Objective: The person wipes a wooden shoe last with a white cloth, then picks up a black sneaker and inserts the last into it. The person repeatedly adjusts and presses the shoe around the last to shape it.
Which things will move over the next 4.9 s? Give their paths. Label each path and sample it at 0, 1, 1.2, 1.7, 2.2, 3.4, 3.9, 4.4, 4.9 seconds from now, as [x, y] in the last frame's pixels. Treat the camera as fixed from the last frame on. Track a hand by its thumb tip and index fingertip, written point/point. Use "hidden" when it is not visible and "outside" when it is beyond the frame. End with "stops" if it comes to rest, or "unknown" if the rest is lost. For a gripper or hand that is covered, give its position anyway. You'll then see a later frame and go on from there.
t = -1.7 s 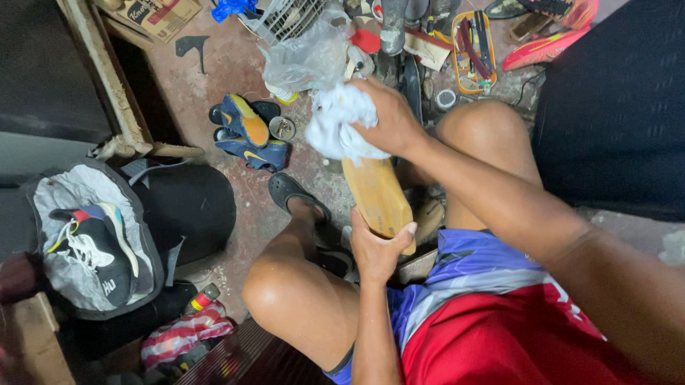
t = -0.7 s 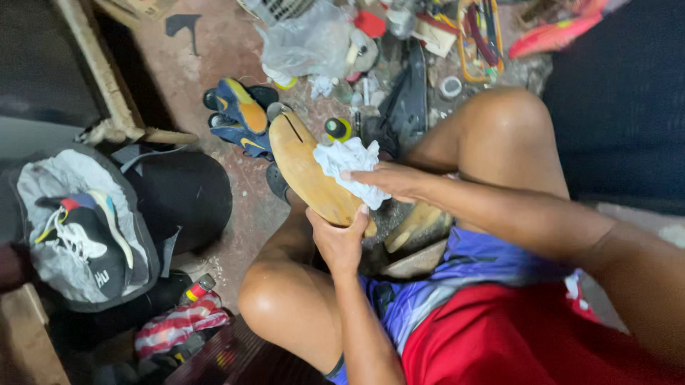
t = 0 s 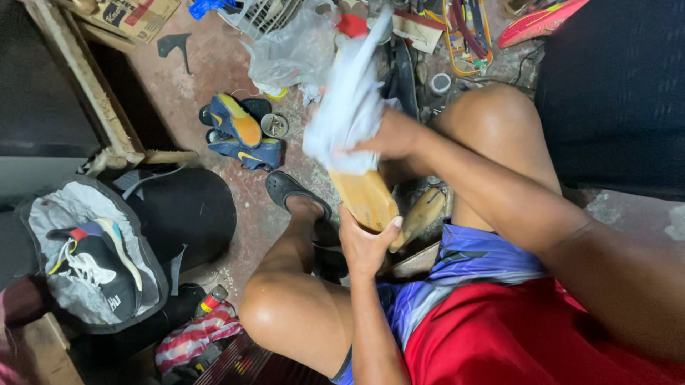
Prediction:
wooden shoe last: [359, 184] [320, 177] [326, 176] [339, 202] [321, 200] [260, 198] [254, 221] [294, 217] [267, 224]
white cloth: [346, 107] [348, 158] [338, 138] [332, 170] [337, 166] [324, 170] [344, 194] [308, 184] [352, 206]
left hand: [399, 221]/[362, 203] [341, 230]/[343, 187] [380, 210]/[359, 195] [300, 189]/[304, 176] [280, 172]/[291, 158] [217, 210]/[224, 193] [198, 239]/[195, 210] [256, 196]/[249, 175] [196, 246]/[198, 189]
right hand: [352, 117]/[346, 94] [343, 152]/[333, 182] [344, 142]/[324, 154] [326, 166]/[315, 178] [337, 167]/[325, 181] [320, 215]/[300, 191] [335, 203]/[327, 194] [299, 200]/[299, 187] [324, 184]/[314, 194]

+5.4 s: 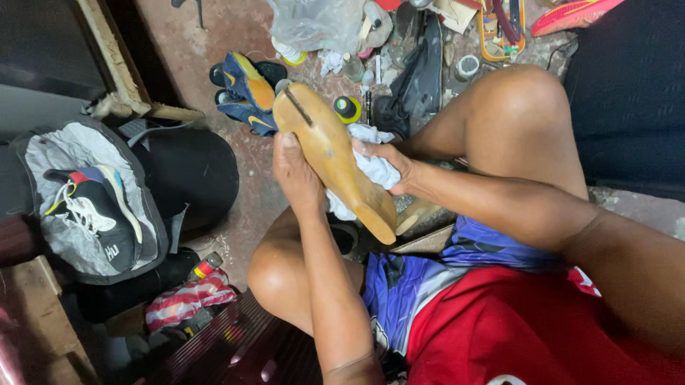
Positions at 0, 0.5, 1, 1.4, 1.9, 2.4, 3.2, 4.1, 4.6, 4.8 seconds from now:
wooden shoe last: [333, 160] [329, 95] [306, 113] [356, 157] [406, 160] [389, 162] [368, 159] stops
wooden shoe last: [415, 215] [415, 215] [415, 215] [415, 215] [415, 215] [415, 215] [415, 215] [422, 194] [394, 163] [382, 123]
white cloth: [369, 163] [374, 112] [396, 173] [436, 51] [384, 114] [425, 39] [430, 62] [414, 59] [426, 55] [383, 104]
left hand: [286, 133]/[293, 115] [330, 141]/[326, 133] [281, 166]/[296, 148] [330, 176]/[329, 176] [350, 176]/[355, 159] [360, 182]/[348, 168] [425, 202]/[404, 190] [420, 212]/[417, 211] [375, 184]/[355, 170] [379, 170]/[352, 140]
right hand: [360, 145]/[341, 151] [356, 109]/[344, 115] [375, 180]/[401, 165] [419, 42]/[416, 37] [379, 103]/[377, 83] outside/[440, 14] [403, 72]/[412, 34] [388, 72]/[393, 49] [435, 32]/[417, 25] [372, 135]/[370, 81]

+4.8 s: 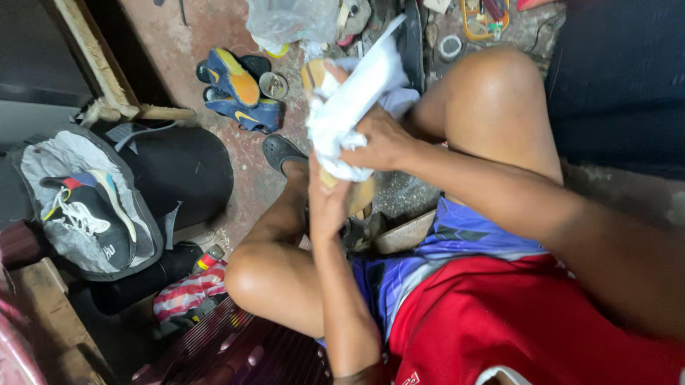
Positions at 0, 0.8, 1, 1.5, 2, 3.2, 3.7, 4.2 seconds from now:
wooden shoe last: [330, 139] [208, 223] [207, 206] [291, 148] [295, 181] [253, 148] [269, 178] [234, 203]
white cloth: [351, 107] [328, 90] [333, 100] [356, 64] [349, 112] [348, 94] [322, 124] [288, 148]
left hand: [350, 173]/[324, 143] [361, 199]/[347, 158] [344, 193]/[347, 160] [339, 167]/[358, 148] [338, 169]/[357, 157] [350, 166]/[351, 157] [294, 139]/[281, 131] [230, 182]/[217, 184]
right hand: [341, 139]/[337, 84] [346, 72]/[323, 90] [356, 89]/[329, 103] [365, 49]/[346, 55] [345, 120]/[333, 85] [337, 90]/[317, 104] [318, 148]/[319, 135] [298, 191]/[289, 165]

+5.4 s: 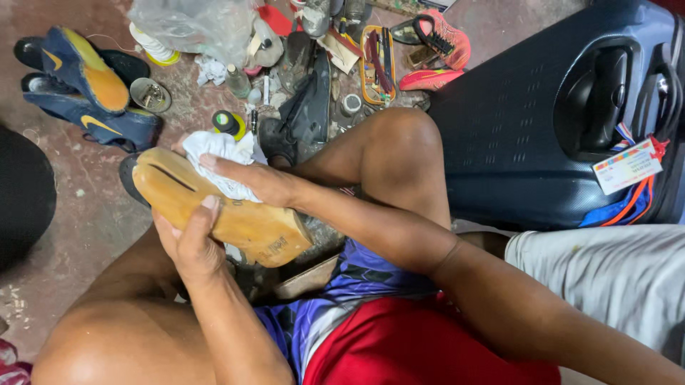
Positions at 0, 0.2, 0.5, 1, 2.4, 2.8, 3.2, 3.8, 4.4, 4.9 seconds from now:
wooden shoe last: [225, 212] [194, 221] [115, 217] [179, 126] [195, 226] [136, 253] [174, 229] [375, 48] [362, 160] [410, 179]
white cloth: [223, 158] [212, 174] [261, 225] [228, 159] [217, 173] [295, 250] [257, 202] stops
left hand: [210, 207]/[177, 161] [151, 221]/[135, 175] [30, 249]/[46, 218] [139, 196]/[156, 167] [147, 196]/[124, 177] [41, 272]/[12, 194] [83, 229]/[87, 177] [199, 162]/[222, 166] [267, 160]/[267, 158] [238, 146]/[235, 146]
right hand: [213, 160]/[187, 163] [214, 184]/[195, 192] [251, 182]/[225, 196] [191, 211]/[182, 172] [214, 209]/[214, 188] [276, 233]/[279, 214] [232, 257]/[185, 186] [370, 129]/[424, 31] [364, 190]/[385, 154] [384, 191]/[403, 170]

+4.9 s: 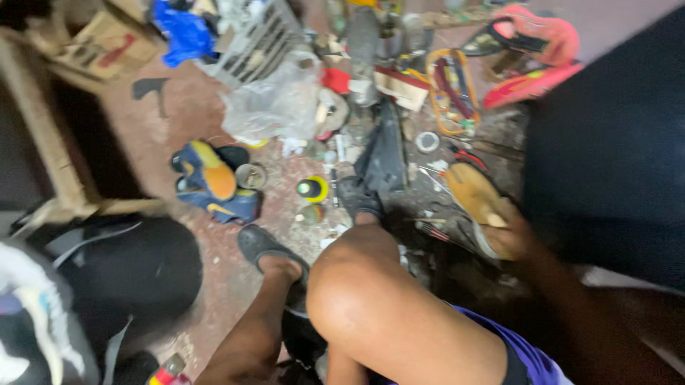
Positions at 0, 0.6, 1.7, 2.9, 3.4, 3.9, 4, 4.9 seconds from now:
wooden shoe last: [478, 203] [431, 174] [442, 191] [406, 217] [411, 208] [416, 202] [415, 199] hidden
black sneaker: [382, 150] [382, 150] [382, 150] [320, 134] [343, 131] [348, 127] [345, 126] outside
left hand: [282, 205]/[281, 200] [274, 211]/[270, 207] [296, 219]/[290, 215] [336, 172]/[325, 168] [345, 165]/[345, 165] [348, 160]/[348, 161] [342, 154]/[343, 156] [172, 238]/[184, 236]
right hand: [447, 222]/[469, 190] [454, 220]/[467, 194] [446, 208]/[455, 185] [423, 254]/[427, 217] [418, 243]/[434, 206] [421, 237]/[440, 202] [421, 234]/[440, 199] [413, 233]/[419, 213]

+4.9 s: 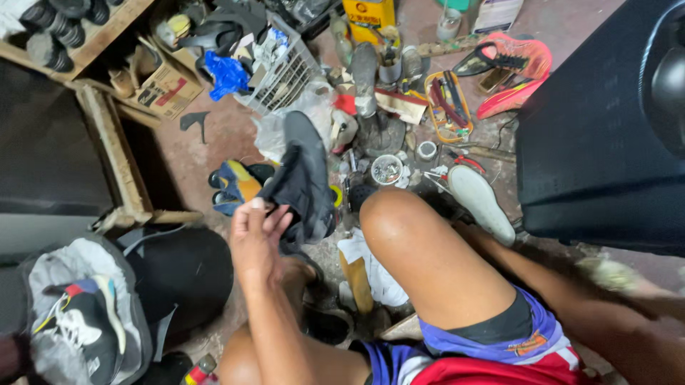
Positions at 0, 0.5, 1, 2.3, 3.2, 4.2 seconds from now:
black sneaker: [302, 180] [262, 193] [278, 231] [273, 237] [288, 237] [287, 186]
left hand: [254, 204]/[261, 206] [223, 230]/[235, 230] [257, 247]/[251, 229] [292, 241]/[275, 234] [291, 241]/[281, 231] [338, 242]/[322, 250]
right hand: [442, 227]/[445, 209] [364, 193]/[366, 186] [315, 231]/[334, 225] [315, 246]/[311, 221] [322, 230]/[314, 215] [316, 223]/[315, 209]

